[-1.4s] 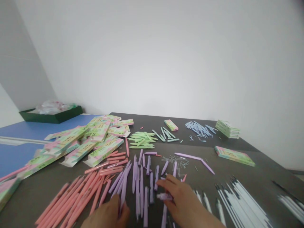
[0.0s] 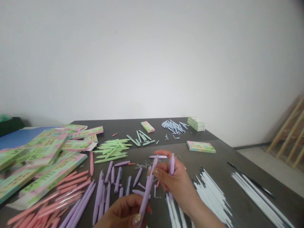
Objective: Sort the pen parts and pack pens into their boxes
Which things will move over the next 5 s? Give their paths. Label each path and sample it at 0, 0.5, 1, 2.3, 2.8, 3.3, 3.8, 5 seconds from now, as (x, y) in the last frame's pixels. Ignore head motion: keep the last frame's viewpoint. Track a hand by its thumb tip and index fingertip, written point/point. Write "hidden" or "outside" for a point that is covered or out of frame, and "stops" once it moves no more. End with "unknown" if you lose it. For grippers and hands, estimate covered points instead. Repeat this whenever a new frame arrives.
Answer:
purple pen: (172, 172) (165, 176) (161, 187) (158, 190) (169, 177) (180, 160) (185, 178) (186, 173)
purple pen upper barrel with clip: (143, 206) (144, 218) (144, 217) (115, 184) (125, 183) (147, 174) (153, 177) (144, 179)
purple pen lower barrel: (152, 172) (149, 178) (144, 180) (137, 186) (145, 178) (162, 171) (168, 175) (169, 175)
right hand: (153, 170)/(156, 156) (148, 173)/(150, 162) (142, 181)/(144, 164) (143, 187)/(150, 201) (151, 179)/(150, 178) (165, 169)/(165, 164) (167, 169)/(169, 175) (173, 175)/(172, 173)

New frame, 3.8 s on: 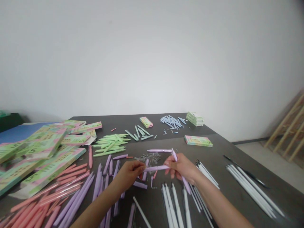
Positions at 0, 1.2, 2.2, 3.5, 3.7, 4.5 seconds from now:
purple pen: (181, 170) (182, 165) (193, 156) (185, 171) (184, 172) (184, 170)
purple pen upper barrel with clip: (149, 169) (141, 171) (138, 171) (135, 166) (129, 168) (146, 161)
purple pen lower barrel: (163, 167) (165, 167) (179, 158) (162, 168) (162, 171) (166, 161)
white pen refill: hidden (155, 167) (161, 165) stops
left hand: (147, 167)/(145, 176) (139, 166)/(136, 176) (139, 165)/(134, 167) (131, 158)/(133, 165) (129, 157)/(133, 163) (137, 158)/(141, 158)
right hand: (163, 162)/(165, 167) (169, 167)/(169, 165) (180, 153)/(179, 155) (170, 163)/(167, 165) (168, 165)/(165, 167) (171, 158)/(167, 159)

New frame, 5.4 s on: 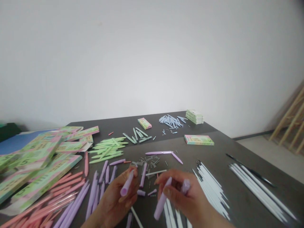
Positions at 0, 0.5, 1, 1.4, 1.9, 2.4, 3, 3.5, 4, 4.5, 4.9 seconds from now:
purple pen: (185, 187) (183, 179) (168, 189) (164, 186) (153, 199) (157, 195) (167, 202) (168, 198) (167, 201) (166, 203) (177, 163)
purple pen upper barrel with clip: (127, 183) (125, 183) (139, 179) (141, 177) (135, 187) (136, 186) (141, 184) (133, 179) (131, 182) (132, 184) (125, 180)
purple pen lower barrel: (162, 201) (164, 192) (155, 214) (155, 207) (144, 226) (146, 224) (155, 215) (163, 210) (162, 215) (163, 219) hidden
left hand: (135, 171)/(135, 177) (133, 169)/(133, 175) (135, 166)/(135, 171) (133, 166)/(134, 173) (134, 169)/(139, 192) (132, 168)/(132, 176) (137, 172)/(137, 171) (133, 174)/(136, 173) (134, 173)/(138, 171) (135, 174)/(140, 171) (129, 172)/(131, 170)
right hand: (164, 191)/(156, 188) (165, 178)/(163, 185) (151, 195)/(147, 203) (148, 191)/(151, 183) (138, 219)/(139, 214) (139, 206)/(145, 213) (146, 193)/(145, 201) (148, 190)/(147, 191) (146, 196)/(144, 194) (145, 201)/(144, 199) (166, 164)/(166, 168)

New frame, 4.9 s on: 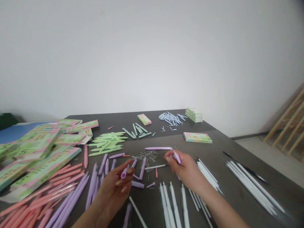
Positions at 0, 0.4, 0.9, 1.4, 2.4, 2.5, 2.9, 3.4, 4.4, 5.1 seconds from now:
purple pen: (177, 158) (180, 154) (169, 160) (173, 170) (176, 187) (175, 187) (171, 172) (171, 171) (159, 184) (162, 185)
purple pen upper barrel with clip: (125, 172) (127, 170) (130, 168) (125, 169) (130, 166) (135, 169) (135, 167) (135, 166) (117, 169) (125, 170)
purple pen lower barrel: hidden hidden hidden hidden (179, 197) (178, 198) (167, 173) (167, 174) (155, 186) (159, 181)
white pen refill: (156, 167) (156, 167) (155, 165) (147, 163) (145, 179) (147, 180) (147, 171) (147, 172) (132, 181) (137, 177)
left hand: (129, 165)/(132, 163) (129, 162)/(131, 161) (130, 161)/(131, 159) (127, 160)/(128, 159) (132, 159)/(130, 159) (137, 161)/(134, 161) (136, 163)/(135, 163) (137, 163)/(134, 162) (113, 156)/(108, 167) (125, 157)/(123, 165)
right hand: (166, 159)/(165, 162) (173, 154)/(171, 157) (168, 166)/(167, 165) (162, 172)/(164, 176) (159, 187)/(163, 190) (158, 186)/(160, 188) (159, 173)/(160, 178) (160, 176)/(161, 180) (146, 187)/(148, 194) (151, 184)/(151, 188)

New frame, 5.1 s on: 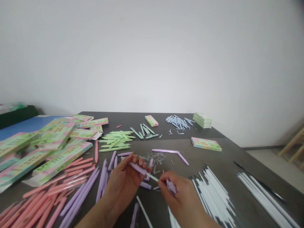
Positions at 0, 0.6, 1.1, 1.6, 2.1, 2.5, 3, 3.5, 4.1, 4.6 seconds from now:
purple pen: (172, 187) (181, 183) (199, 178) (192, 191) (187, 186) (185, 182) (182, 178) (183, 178) (181, 179) (168, 187)
purple pen upper barrel with clip: (137, 168) (144, 172) (136, 168) (138, 170) (140, 170) (140, 172) (138, 167) (138, 167) (137, 170) (133, 176)
purple pen lower barrel: (170, 183) (174, 179) (175, 168) (165, 172) (161, 175) (162, 176) (159, 171) (159, 170) (157, 175) (149, 200)
white pen refill: (151, 176) (155, 174) (147, 169) (150, 170) hidden hidden hidden hidden hidden hidden
left hand: (137, 156)/(136, 162) (146, 164)/(152, 168) (137, 161)/(142, 161) (139, 161)/(146, 164) (145, 162)/(157, 166) (147, 163)/(162, 171) (144, 161)/(155, 166) (144, 161)/(157, 165) (145, 163)/(157, 167) (134, 154)/(142, 164)
right hand: (161, 184)/(161, 189) (164, 180)/(163, 179) (181, 165)/(176, 165) (173, 179)/(167, 174) (166, 181)/(163, 177) (166, 175)/(166, 185) (166, 172)/(165, 174) (167, 170)/(166, 182) (163, 174)/(164, 180) (152, 195)/(147, 199)

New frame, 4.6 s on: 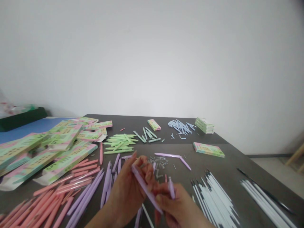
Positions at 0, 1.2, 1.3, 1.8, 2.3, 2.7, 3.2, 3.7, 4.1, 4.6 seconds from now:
purple pen: (171, 189) (164, 209) (164, 208) (145, 192) (159, 192) (173, 182) (175, 176) (171, 166) (172, 174) (177, 179)
purple pen upper barrel with clip: (139, 177) (135, 180) (134, 179) (118, 170) (125, 161) (135, 160) (135, 159) (137, 161) stops
purple pen lower barrel: (154, 201) (145, 223) (144, 223) (125, 206) (139, 182) (151, 167) (157, 161) (157, 163) stops
left hand: (141, 156)/(148, 166) (136, 155)/(134, 177) (135, 155)/(133, 177) (121, 146)/(118, 166) (117, 143)/(118, 150) (137, 156)/(136, 154) (136, 157)/(137, 156) (136, 158)/(135, 157) (136, 159)/(136, 159) (133, 159)/(133, 158)
right hand: (157, 196)/(151, 201) (148, 224)/outside (147, 226)/outside (124, 207)/(126, 220) (143, 180)/(142, 189) (155, 166)/(156, 178) (157, 163)/(158, 163) (156, 165)/(156, 163) (155, 164)/(156, 163) (158, 163)/(159, 165)

